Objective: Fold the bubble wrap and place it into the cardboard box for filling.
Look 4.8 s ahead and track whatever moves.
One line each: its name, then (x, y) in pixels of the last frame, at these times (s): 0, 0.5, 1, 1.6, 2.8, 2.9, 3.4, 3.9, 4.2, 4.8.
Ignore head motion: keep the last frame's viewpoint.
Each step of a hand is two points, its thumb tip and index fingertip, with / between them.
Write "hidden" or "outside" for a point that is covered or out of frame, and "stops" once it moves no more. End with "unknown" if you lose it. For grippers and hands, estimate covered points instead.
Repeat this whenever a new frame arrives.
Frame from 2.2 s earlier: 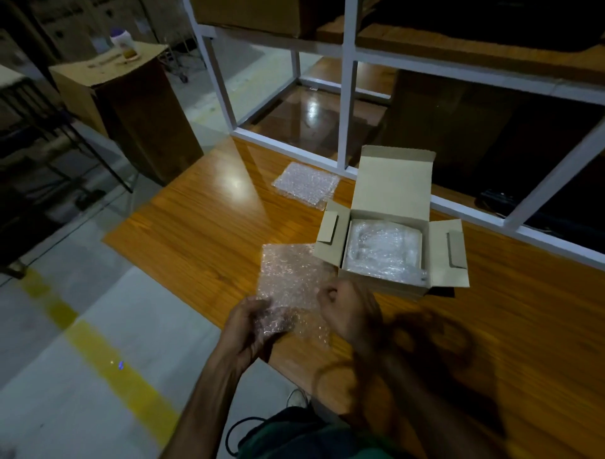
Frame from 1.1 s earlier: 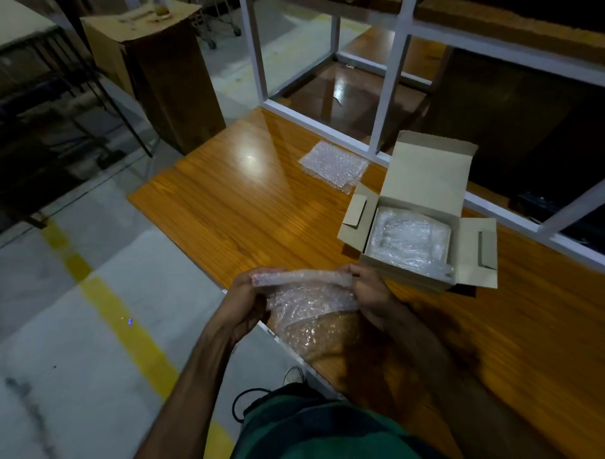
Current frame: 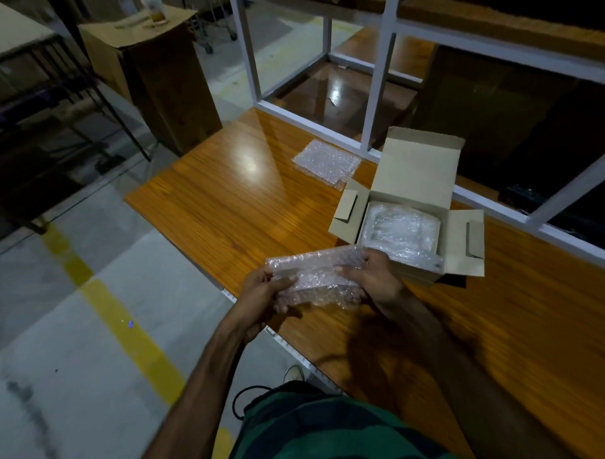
folded bubble wrap sheet: (317, 274) (346, 268) (388, 243) (406, 209) (407, 211) (407, 211) (408, 211) (402, 210) (402, 209) (411, 211)
left hand: (296, 279)/(299, 271) (323, 267)/(324, 249) (364, 233)/(372, 219) (384, 200)/(388, 194) (387, 201)/(384, 198) (385, 202)/(379, 203) (391, 214)/(377, 209) (376, 200)/(380, 193) (379, 197)/(381, 187) (393, 209)/(405, 198)
right hand: (337, 270)/(335, 256) (385, 275)/(366, 272) (413, 251)/(406, 244) (431, 222)/(426, 204) (426, 207)/(431, 205) (427, 207)/(430, 209) (429, 216)/(432, 219) (431, 215)/(424, 211) (435, 215)/(428, 222) (430, 209)/(426, 206)

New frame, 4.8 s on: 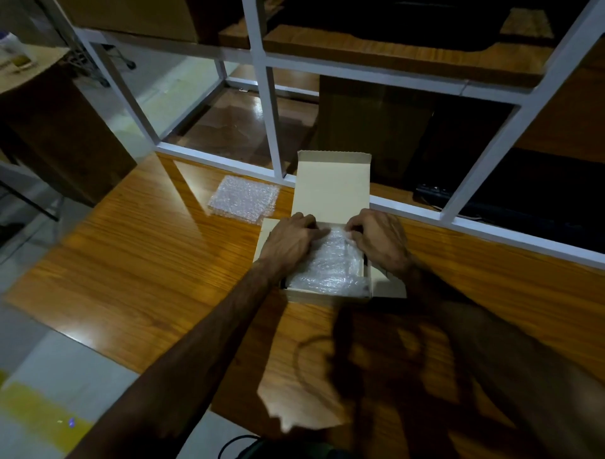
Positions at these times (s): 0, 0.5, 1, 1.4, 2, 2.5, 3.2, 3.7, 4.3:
left hand: (316, 240)/(325, 225) (322, 237)/(331, 225) (313, 247)/(321, 228) (308, 245)/(302, 239) (299, 264)/(305, 249) (311, 282)/(321, 279) (304, 269)/(310, 270) (308, 266)/(312, 230) (293, 258)/(303, 231)
right hand: (351, 233)/(346, 230) (352, 234)/(343, 232) (347, 244)/(337, 230) (346, 237)/(341, 231) (358, 252)/(342, 239) (343, 286)/(338, 281) (352, 252)/(346, 246) (350, 255)/(346, 226) (361, 264)/(350, 233)

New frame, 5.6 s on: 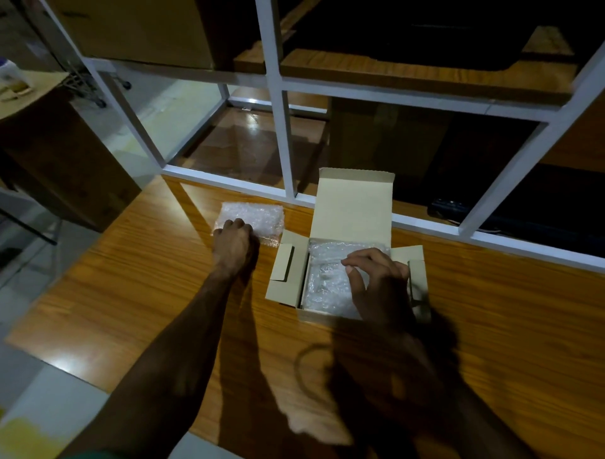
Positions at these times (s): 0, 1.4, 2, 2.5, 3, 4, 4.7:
flat bubble wrap sheet: (251, 221) (312, 314) (353, 273) (356, 280) (342, 278) stops
left hand: (251, 247)/(248, 231) (293, 310)/(289, 298) (340, 255)/(333, 234) (335, 260)/(318, 222) (319, 268)/(319, 240) (346, 282)/(338, 249) (320, 298)/(325, 258)
right hand: (354, 266)/(346, 265) (330, 305)/(328, 303) (367, 271)/(381, 244) (370, 246)/(355, 239) (356, 280)/(365, 245) (353, 281)/(363, 262) (350, 290)/(358, 255)

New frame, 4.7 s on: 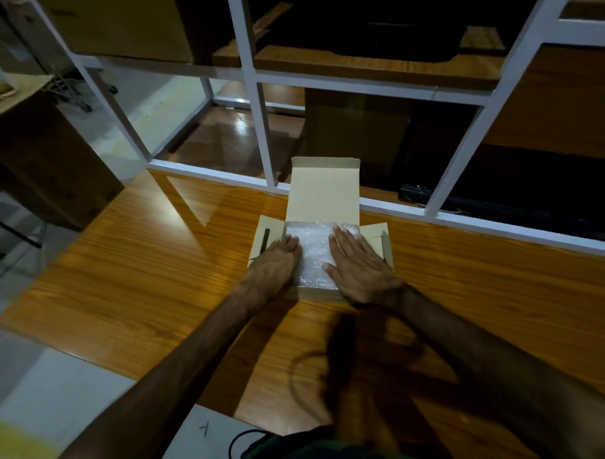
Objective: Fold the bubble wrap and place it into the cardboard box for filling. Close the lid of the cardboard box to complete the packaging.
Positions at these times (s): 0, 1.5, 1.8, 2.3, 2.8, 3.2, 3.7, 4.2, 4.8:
left hand: (297, 272)/(301, 236) (313, 253)/(307, 229) (309, 261)/(305, 227) (307, 268)/(305, 240) (298, 279)/(301, 271) (295, 274)/(301, 260) (253, 254)/(242, 246) (287, 244)/(286, 241) (320, 259)/(304, 269)
right hand: (323, 262)/(330, 232) (314, 255)/(329, 234) (324, 253)/(339, 231) (332, 261)/(338, 234) (340, 274)/(326, 264) (353, 275)/(348, 268) (384, 254)/(396, 247) (369, 252)/(371, 236) (341, 265)/(338, 246)

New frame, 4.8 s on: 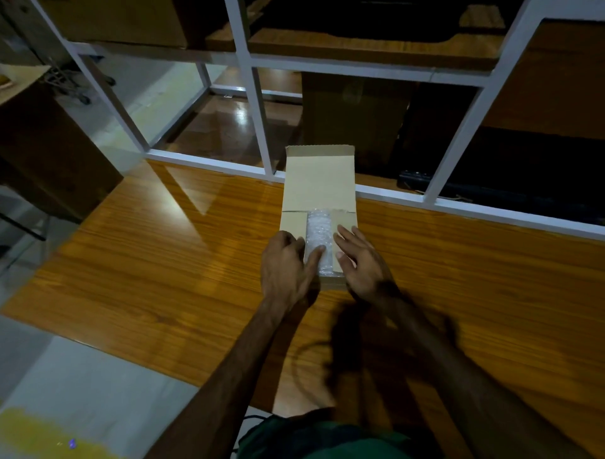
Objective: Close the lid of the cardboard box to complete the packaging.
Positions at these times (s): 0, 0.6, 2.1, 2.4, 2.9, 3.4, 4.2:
left hand: (317, 245)/(301, 256) (326, 253)/(314, 241) (336, 271)/(293, 226) (338, 269)/(298, 229) (324, 276)/(298, 247) (288, 272)/(283, 252) (284, 271)/(282, 257)
right hand: (338, 252)/(336, 233) (335, 254)/(333, 236) (369, 172)/(355, 180) (346, 217)/(347, 213) (345, 255)/(347, 234) (344, 261)/(347, 242) (353, 263)/(349, 257)

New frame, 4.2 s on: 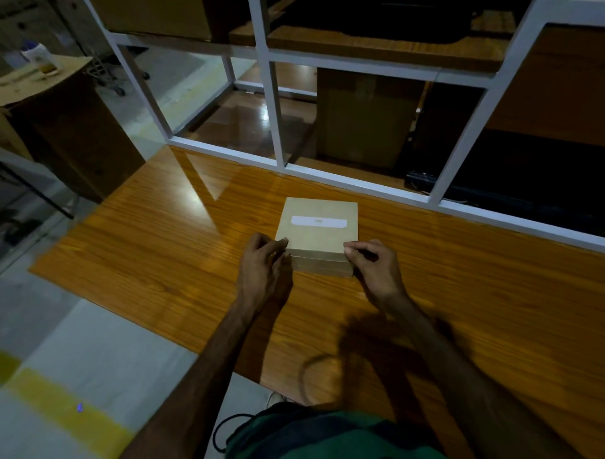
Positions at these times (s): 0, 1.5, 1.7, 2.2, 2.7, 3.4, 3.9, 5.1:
small cardboard box: (318, 235) (318, 233) (318, 234) (318, 235) (321, 223) (329, 214) (314, 219) (324, 228)
left hand: (283, 254)/(282, 241) (311, 269)/(313, 251) (316, 254)/(312, 253) (294, 251)/(295, 260) (295, 243)/(294, 246) (279, 247)/(291, 247) (273, 225)/(265, 220) (295, 220)/(276, 216)
right hand: (349, 251)/(345, 245) (343, 255)/(357, 240) (344, 255)/(355, 245) (344, 256)/(353, 245) (352, 224)/(368, 212) (301, 246)/(336, 226) (344, 236)/(360, 229) (361, 219)/(364, 222)

